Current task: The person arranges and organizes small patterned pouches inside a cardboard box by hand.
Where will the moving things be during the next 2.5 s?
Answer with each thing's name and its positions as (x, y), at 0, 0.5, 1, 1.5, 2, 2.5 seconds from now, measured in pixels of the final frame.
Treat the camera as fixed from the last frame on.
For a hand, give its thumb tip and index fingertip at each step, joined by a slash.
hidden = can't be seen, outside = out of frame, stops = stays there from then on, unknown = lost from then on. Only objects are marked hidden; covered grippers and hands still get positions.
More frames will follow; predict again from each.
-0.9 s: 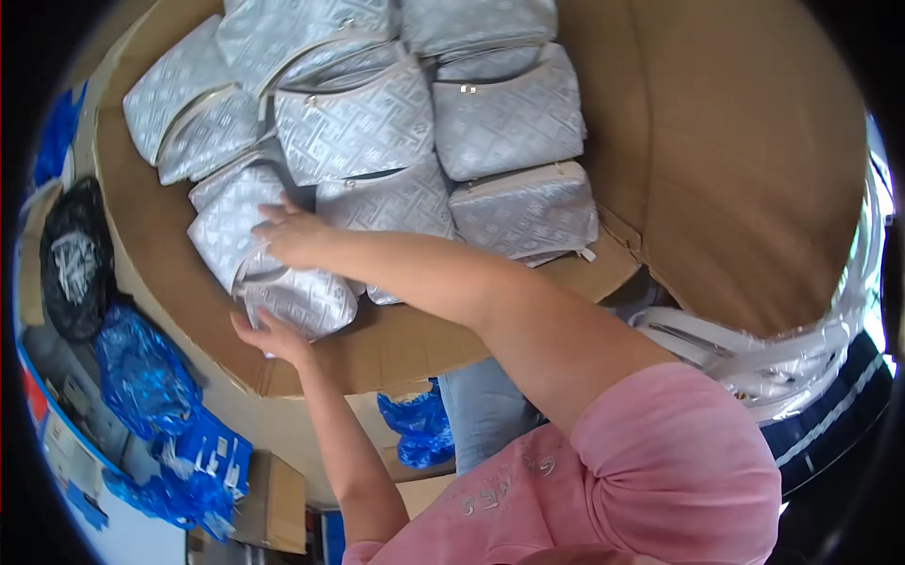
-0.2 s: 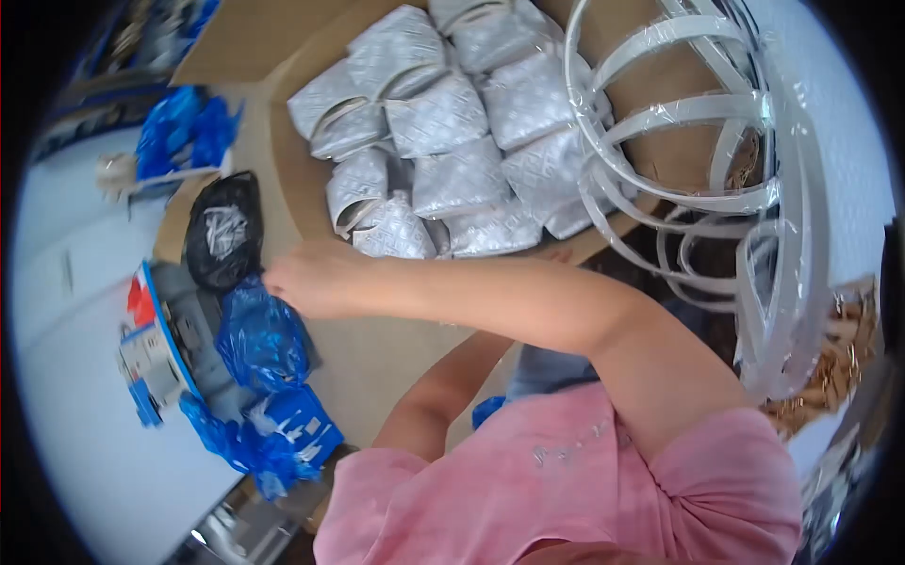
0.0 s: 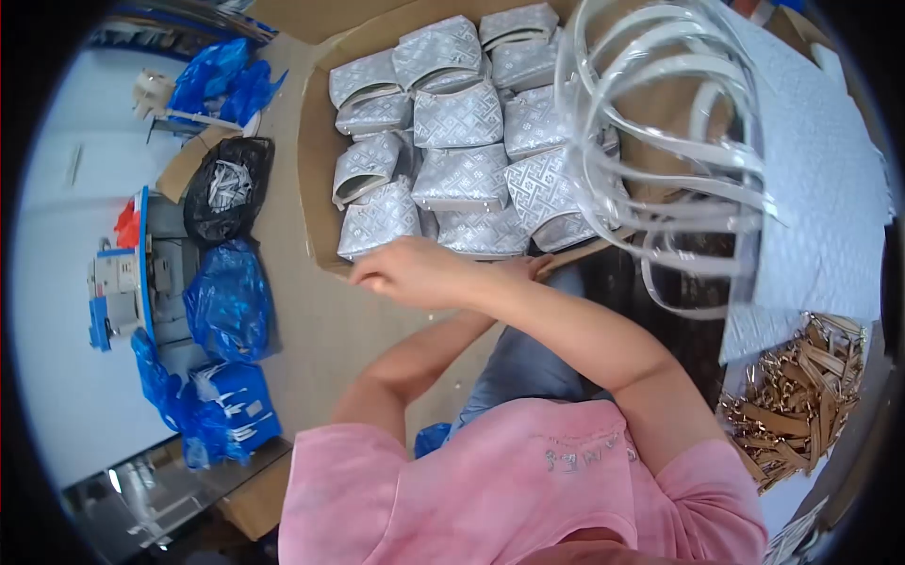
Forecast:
left hand: (553, 285)/(552, 262) (571, 389)/(590, 383) (553, 377)/(561, 375) (583, 446)/(585, 441) (552, 323)/(556, 318) (572, 317)/(569, 309)
right hand: (373, 285)/(361, 281) (595, 389)/(590, 380) (623, 527)/(630, 515) (713, 557)/(723, 549) outside/(593, 563) (650, 484)/(641, 474)

